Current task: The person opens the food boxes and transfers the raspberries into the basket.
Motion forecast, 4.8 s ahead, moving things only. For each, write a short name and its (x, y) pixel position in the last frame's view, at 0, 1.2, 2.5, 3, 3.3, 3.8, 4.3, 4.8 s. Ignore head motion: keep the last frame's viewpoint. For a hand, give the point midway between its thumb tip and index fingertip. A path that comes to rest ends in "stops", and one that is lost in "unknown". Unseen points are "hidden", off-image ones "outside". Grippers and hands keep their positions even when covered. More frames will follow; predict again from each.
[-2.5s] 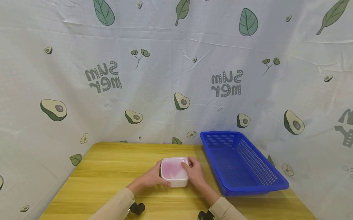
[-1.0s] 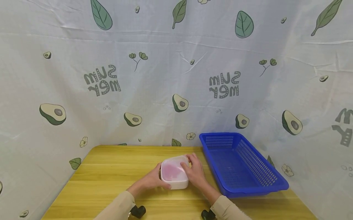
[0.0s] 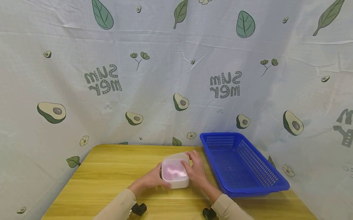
translucent plastic lid: (176, 166) (170, 161) (180, 148) (181, 150) (183, 152) (186, 152) stops
left hand: (175, 176) (170, 170) (169, 170) (169, 170) (168, 171) (169, 171) (168, 169) (166, 167)
right hand: (189, 159) (185, 156) (190, 148) (189, 155) (188, 158) (189, 163) (188, 157) (187, 154)

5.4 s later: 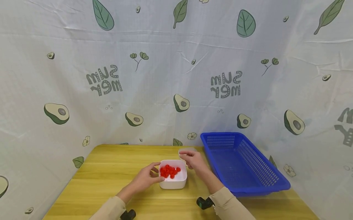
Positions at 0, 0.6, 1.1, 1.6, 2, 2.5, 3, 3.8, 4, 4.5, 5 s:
right hand: (186, 156) (176, 158) (171, 162) (169, 167) (169, 170) (169, 171) (170, 172) (170, 173) (170, 173) (170, 171) (172, 164)

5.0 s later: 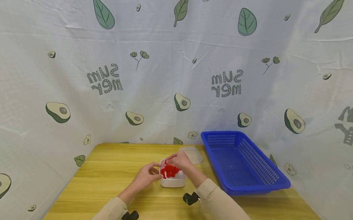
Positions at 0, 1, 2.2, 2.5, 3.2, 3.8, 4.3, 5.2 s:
red raspberry: (167, 162) (188, 144) (219, 143) (223, 147) (230, 153) (228, 162) stops
right hand: (173, 163) (195, 144) (227, 143) (232, 147) (242, 153) (233, 149) (218, 142) (192, 151)

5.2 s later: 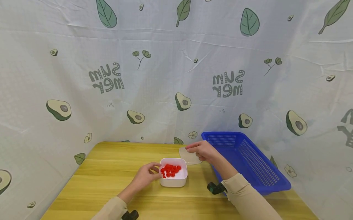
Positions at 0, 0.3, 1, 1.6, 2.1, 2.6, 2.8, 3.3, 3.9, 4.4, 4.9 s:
right hand: (193, 151) (186, 155) (176, 162) (169, 170) (169, 176) stops

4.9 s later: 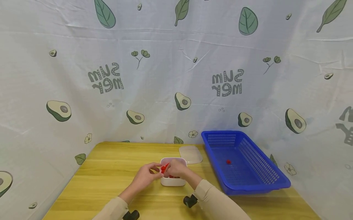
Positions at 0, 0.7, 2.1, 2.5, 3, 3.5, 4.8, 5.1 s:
red raspberry: hidden hidden (182, 150) (191, 146) (204, 143) (214, 142) (225, 152) (224, 164)
right hand: (170, 178) (172, 170) (189, 152) (199, 147) (211, 144) (222, 143) (238, 152) (238, 153)

